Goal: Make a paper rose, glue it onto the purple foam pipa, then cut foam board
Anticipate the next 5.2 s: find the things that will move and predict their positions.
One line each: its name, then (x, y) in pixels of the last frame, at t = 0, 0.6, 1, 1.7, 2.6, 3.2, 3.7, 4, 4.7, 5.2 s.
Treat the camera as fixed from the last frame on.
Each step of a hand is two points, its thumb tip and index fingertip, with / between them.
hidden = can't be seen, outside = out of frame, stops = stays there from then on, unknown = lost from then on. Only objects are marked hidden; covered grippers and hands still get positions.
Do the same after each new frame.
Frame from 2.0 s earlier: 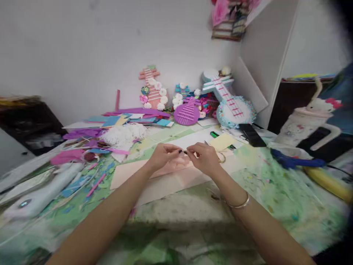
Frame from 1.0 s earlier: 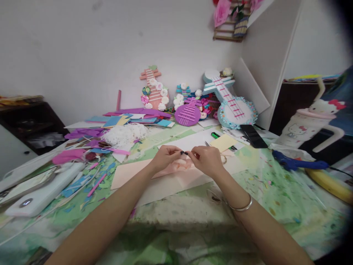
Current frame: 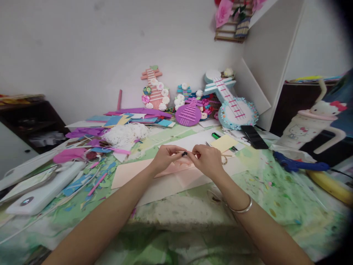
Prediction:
peach paper rose: (183, 161) (183, 161) (183, 161) (182, 161) (182, 159) (182, 158) (183, 157) (183, 155) (183, 149) (178, 144)
thin wooden skewer: (191, 153) (190, 153) (191, 152) (192, 153) (190, 154) (192, 152) (193, 152) (197, 149) (197, 147) (195, 143)
left hand: (184, 154)/(186, 152) (184, 153)/(185, 152) (184, 153)/(185, 155) (184, 155)/(186, 153) (179, 158)/(184, 155) (181, 152)/(184, 148) (180, 152)/(184, 148) (179, 150)/(184, 150) (179, 147)/(183, 147) (173, 145)/(175, 143)
right hand: (188, 152)/(194, 156) (188, 150)/(195, 158) (188, 150)/(196, 159) (187, 152)/(194, 156) (185, 153)/(193, 155) (188, 152)/(193, 155) (188, 151)/(193, 154) (188, 150)/(193, 152) (189, 148)/(194, 150) (195, 144)/(195, 141)

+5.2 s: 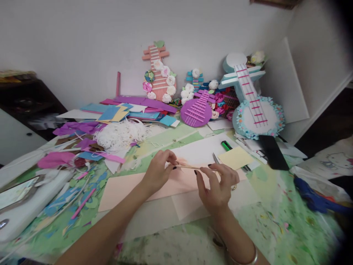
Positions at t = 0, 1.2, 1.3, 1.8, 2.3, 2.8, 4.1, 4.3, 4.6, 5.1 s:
peach paper rose: (179, 163) (183, 179) (183, 179) (184, 178) (184, 179) (185, 173) (183, 171) stops
thin wooden skewer: (201, 169) (201, 153) (201, 153) (203, 158) (203, 158) (208, 163) (210, 173) stops
left hand: (173, 164)/(175, 163) (181, 174)/(176, 163) (181, 175)/(176, 163) (184, 175)/(178, 165) (183, 177)/(178, 166) (180, 177)/(178, 169) (179, 175)/(176, 176) stops
right hand: (200, 171)/(201, 170) (190, 177)/(192, 181) (191, 176)/(193, 182) (183, 180)/(189, 185) (184, 184)/(183, 183) (200, 169)/(201, 162) (200, 168)/(200, 172) stops

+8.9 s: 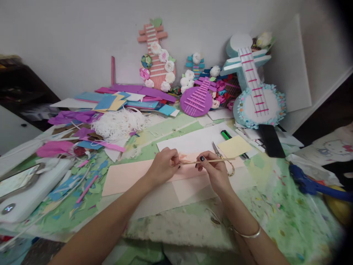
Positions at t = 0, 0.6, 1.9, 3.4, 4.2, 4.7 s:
peach paper rose: (183, 158) (185, 158) (181, 166) (186, 176) (185, 174) (185, 174)
thin wooden skewer: (208, 161) (211, 158) (217, 162) (200, 167) stops
left hand: (175, 164)/(174, 165) (184, 162)/(179, 162) (181, 159)/(180, 159) (190, 167)/(184, 163) (187, 166)/(184, 158) (186, 166)/(182, 160)
right hand: (200, 158)/(199, 161) (205, 155)/(203, 158) (211, 151)/(209, 157) (189, 169)/(191, 167) (191, 168)/(190, 163) (191, 169)/(194, 165)

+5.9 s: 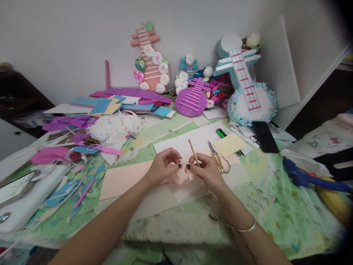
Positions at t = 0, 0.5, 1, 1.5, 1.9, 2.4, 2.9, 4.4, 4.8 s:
thin wooden skewer: (199, 165) (199, 165) (199, 166) (199, 165) (198, 167) (218, 157) (208, 150) (198, 165) (198, 165)
right hand: (187, 166)/(191, 165) (188, 165)/(192, 166) (186, 170)/(189, 168) (188, 167)/(191, 166) (186, 168)/(188, 168) (219, 150)/(217, 144) (207, 156)/(210, 154) (198, 165)/(191, 165) (197, 164)/(192, 165)

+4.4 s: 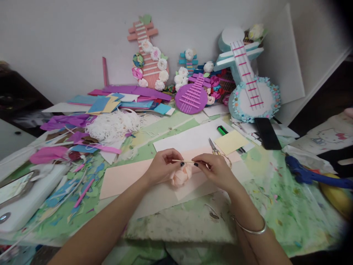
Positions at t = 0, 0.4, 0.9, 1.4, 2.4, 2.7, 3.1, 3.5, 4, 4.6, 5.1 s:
peach paper rose: (181, 174) (182, 175) (181, 172) (182, 172) (182, 172) (184, 173) (186, 178) (194, 176) (189, 176) (188, 182) (189, 183)
thin wooden skewer: (199, 163) (199, 163) (198, 162) (199, 163) (197, 162) (195, 163) (201, 179) (207, 193) (206, 189) (205, 191) (209, 194)
left hand: (187, 165)/(182, 162) (186, 163)/(181, 162) (185, 163)/(184, 163) (182, 164)/(183, 164) (181, 167)/(183, 168) (184, 168)/(185, 169) (189, 176)/(195, 177) (192, 186)/(199, 189) (188, 179)/(194, 180) stops
right hand: (199, 163)/(192, 163) (198, 162)/(192, 163) (198, 162)/(194, 163) (197, 161)/(196, 163) (191, 162)/(196, 166) (198, 160)/(192, 159) (195, 168)/(191, 172) (196, 164)/(192, 169) (195, 167)/(193, 168) (193, 180)/(190, 178) (195, 181)/(193, 182)

